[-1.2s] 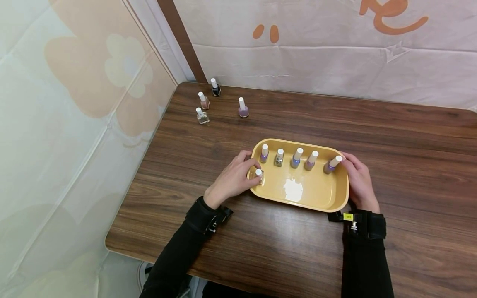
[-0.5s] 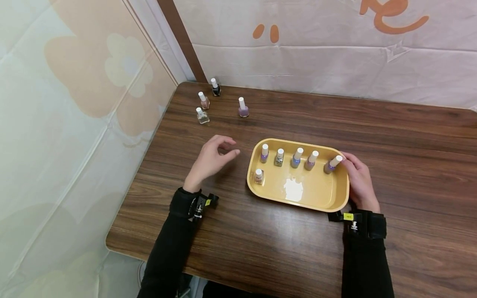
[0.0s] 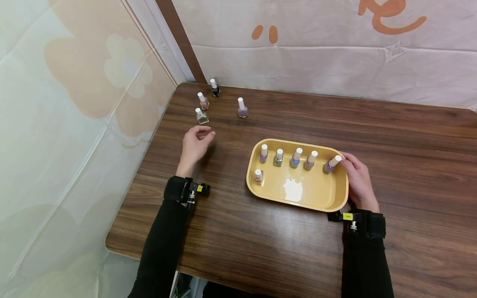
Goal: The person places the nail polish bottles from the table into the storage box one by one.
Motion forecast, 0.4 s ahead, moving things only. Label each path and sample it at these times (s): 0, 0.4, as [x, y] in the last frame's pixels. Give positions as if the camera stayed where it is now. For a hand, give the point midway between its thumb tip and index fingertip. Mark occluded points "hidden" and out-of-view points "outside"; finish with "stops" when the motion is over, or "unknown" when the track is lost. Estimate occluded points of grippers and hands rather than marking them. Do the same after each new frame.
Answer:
left hand: [203, 131] [194, 124]

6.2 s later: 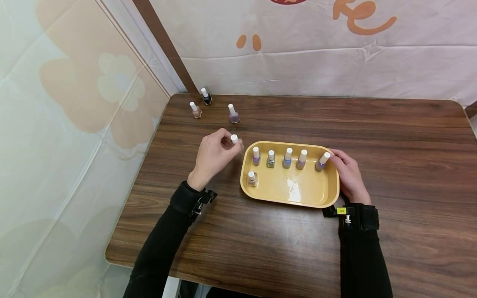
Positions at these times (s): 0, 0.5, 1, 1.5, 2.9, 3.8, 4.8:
silver glitter nail polish bottle: [237, 144] [251, 153] [259, 163] [266, 170] [270, 177] stops
left hand: [226, 143] [240, 153] [250, 162] [256, 169] [260, 177] [260, 178] [226, 134]

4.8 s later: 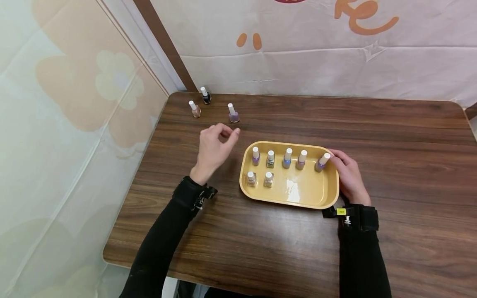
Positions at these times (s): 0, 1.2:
left hand: [226, 134] [185, 113]

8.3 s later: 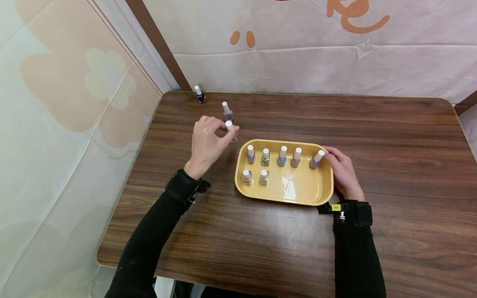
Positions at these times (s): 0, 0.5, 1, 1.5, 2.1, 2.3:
rose pink nail polish bottle: [232, 131] [241, 136] [251, 144] [260, 150] [273, 155] [277, 153]
left hand: [223, 131] [231, 136] [241, 145] [250, 152] [263, 156] [267, 155]

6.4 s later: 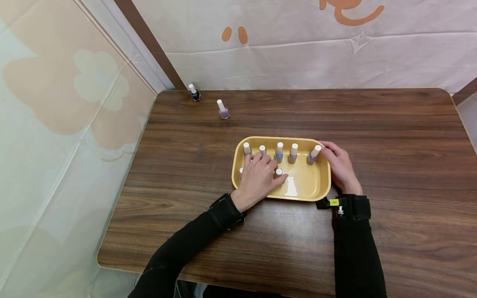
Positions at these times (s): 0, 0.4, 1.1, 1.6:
left hand: [269, 174] [270, 175] [232, 134] [205, 118]

